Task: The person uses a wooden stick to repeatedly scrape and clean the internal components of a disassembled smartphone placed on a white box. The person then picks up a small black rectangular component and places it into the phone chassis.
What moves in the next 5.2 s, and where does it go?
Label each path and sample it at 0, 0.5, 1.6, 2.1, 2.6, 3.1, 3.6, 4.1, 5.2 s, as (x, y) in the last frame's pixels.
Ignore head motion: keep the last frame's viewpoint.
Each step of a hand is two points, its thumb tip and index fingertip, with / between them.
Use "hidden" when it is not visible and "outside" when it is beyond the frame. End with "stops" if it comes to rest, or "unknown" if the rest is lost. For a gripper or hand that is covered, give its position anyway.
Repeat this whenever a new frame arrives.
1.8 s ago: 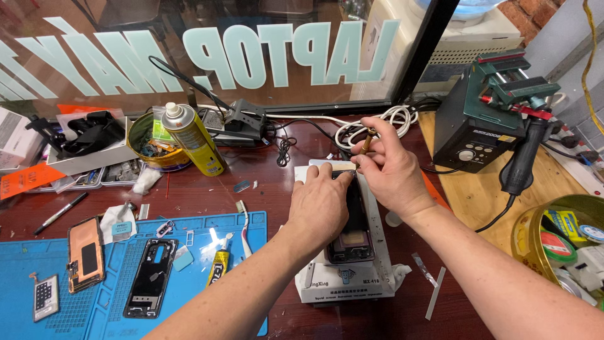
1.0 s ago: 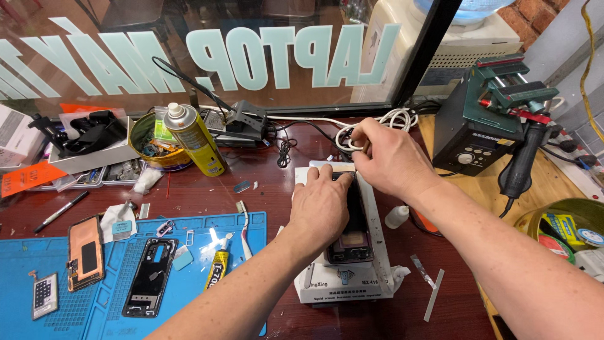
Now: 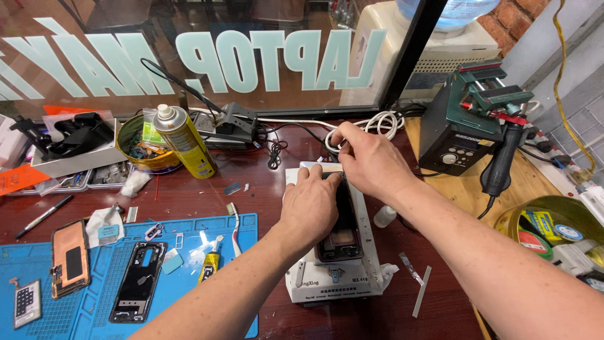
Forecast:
gold precision screwdriver: (342, 146) (344, 150) (384, 151) (384, 153) (359, 133) (361, 136) (365, 135) (367, 154) (358, 162)
left hand: (327, 199)/(337, 182) (283, 181)/(287, 172) (301, 196)/(302, 191) (298, 193)/(300, 185) (310, 165)/(312, 155) (315, 164)/(318, 157) (320, 164)/(321, 159) (328, 196)/(353, 154) (339, 218)/(338, 196)
right hand: (342, 154)/(339, 140) (343, 156)/(339, 115) (380, 144)/(390, 131) (378, 148)/(390, 134) (357, 129)/(382, 97) (358, 131)/(381, 102) (364, 133)/(385, 99) (360, 160)/(367, 127) (351, 171)/(350, 139)

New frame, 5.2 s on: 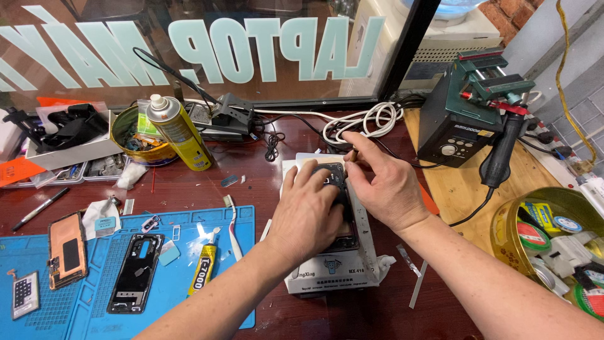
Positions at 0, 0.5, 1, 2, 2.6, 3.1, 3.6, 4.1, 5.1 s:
gold precision screwdriver: (354, 155) (349, 159) (352, 161) (355, 160) (352, 158) (365, 146) (340, 157) (366, 142) (355, 130)
left hand: (336, 212)/(334, 190) (375, 247)/(342, 194) (376, 246)/(343, 195) (372, 238)/(344, 202) (370, 237)/(342, 205) (316, 198)/(313, 189) (295, 194)/(295, 189) (272, 172)/(272, 168) (311, 155)/(312, 144)
right hand: (346, 164)/(345, 131) (343, 165)/(343, 143) (341, 171)/(345, 145) (351, 168)/(350, 136) (346, 169)/(348, 138) (358, 145)/(381, 111) (335, 157)/(353, 122) (359, 141)/(382, 108) (352, 126)/(376, 92)

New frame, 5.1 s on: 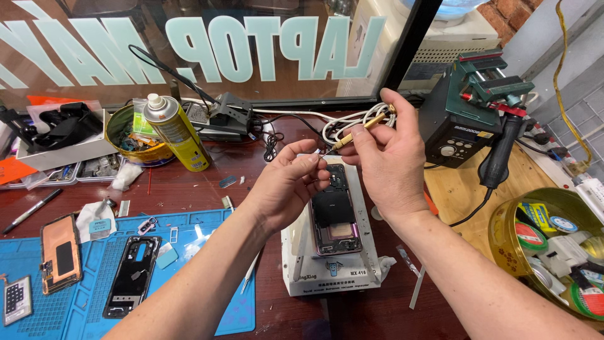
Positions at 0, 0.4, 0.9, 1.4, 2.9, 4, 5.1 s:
gold precision screwdriver: (360, 130) (352, 129) (344, 145) (337, 147) (336, 144) (345, 149) (350, 125)
left hand: (313, 156)/(314, 144) (320, 156)/(321, 140) (312, 176)/(331, 140) (275, 162)/(275, 148) (293, 200)/(295, 197) (295, 200)/(297, 199) (290, 140)/(291, 135)
right hand: (356, 127)/(381, 93) (350, 131)/(362, 91) (342, 151)/(343, 118) (333, 145)/(334, 131) (333, 150)/(328, 136) (339, 152)/(333, 131) (347, 114)/(361, 85)

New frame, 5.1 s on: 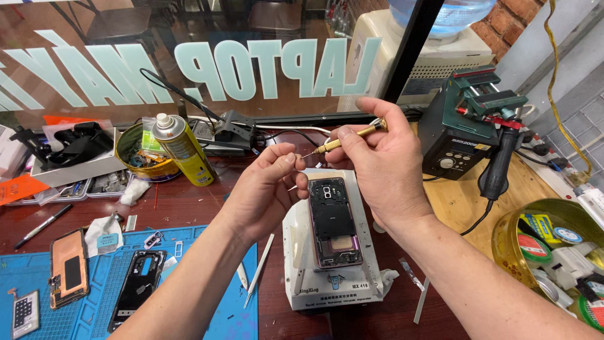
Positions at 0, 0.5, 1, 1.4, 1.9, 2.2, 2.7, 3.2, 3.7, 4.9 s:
gold precision screwdriver: (345, 139) (342, 144) (336, 146) (328, 157) (317, 166) (313, 169) (312, 170) (305, 175) hidden hidden
left hand: (290, 154)/(292, 149) (292, 160)/(294, 155) (294, 168)/(294, 164) (307, 177)/(308, 170) (287, 207)/(315, 167) (288, 208)/(311, 170) (294, 211)/(296, 197) (297, 210)/(293, 208) (284, 220)/(289, 210) (276, 211)/(278, 214)
right hand: (342, 129)/(355, 102) (341, 134)/(352, 112) (330, 141)/(331, 117) (325, 157)/(320, 138) (316, 172)/(309, 158) (313, 173)/(305, 160) (306, 176)/(306, 164) (303, 184)/(298, 172) (308, 175)/(301, 171) (308, 179)/(302, 170)

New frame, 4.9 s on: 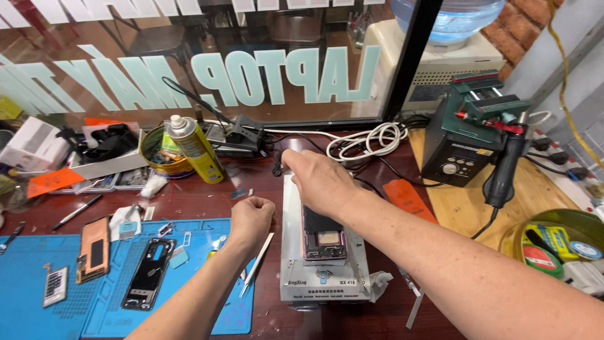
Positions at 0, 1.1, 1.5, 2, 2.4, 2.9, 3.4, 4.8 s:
gold precision screwdriver: hidden (297, 169) (316, 130) (323, 134) (332, 135) (330, 138) (319, 160) hidden
left hand: (272, 206)/(275, 210) (258, 186)/(259, 172) (266, 163)/(272, 154) (275, 160)/(279, 154) (283, 160)/(289, 153) (298, 168)/(297, 160) (285, 203)/(312, 160) (290, 213)/(292, 203)
right hand: (296, 175)/(291, 166) (292, 180)/(291, 138) (304, 130)/(346, 91) (313, 130)/(352, 90) (319, 133)/(360, 93) (319, 143)/(340, 98) (313, 169)/(313, 145) (294, 178)/(304, 168)

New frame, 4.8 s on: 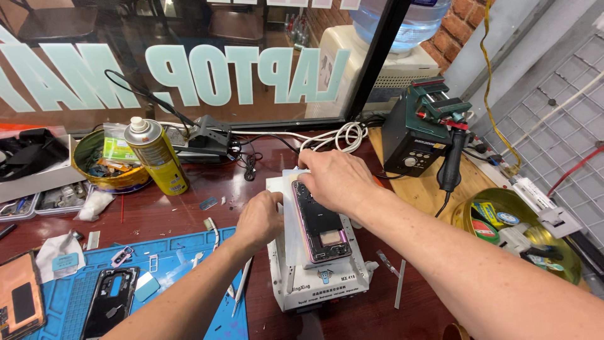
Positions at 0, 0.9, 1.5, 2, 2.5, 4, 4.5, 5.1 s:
gold precision screwdriver: hidden hidden (318, 159) (338, 135) (343, 133) (339, 172) (333, 172) hidden
left hand: (289, 216)/(287, 206) (277, 210)/(277, 207) (267, 181)/(263, 174) (278, 155)/(282, 148) (280, 152)/(286, 141) (305, 208)/(336, 163) (303, 203)/(323, 167) (274, 202)/(277, 187)
right hand: (304, 180)/(310, 169) (306, 182)/(307, 167) (319, 153)/(322, 133) (341, 125)/(348, 101) (350, 122)/(357, 99) (339, 171)/(333, 152) (336, 177)/(329, 159) (322, 178)/(326, 165)

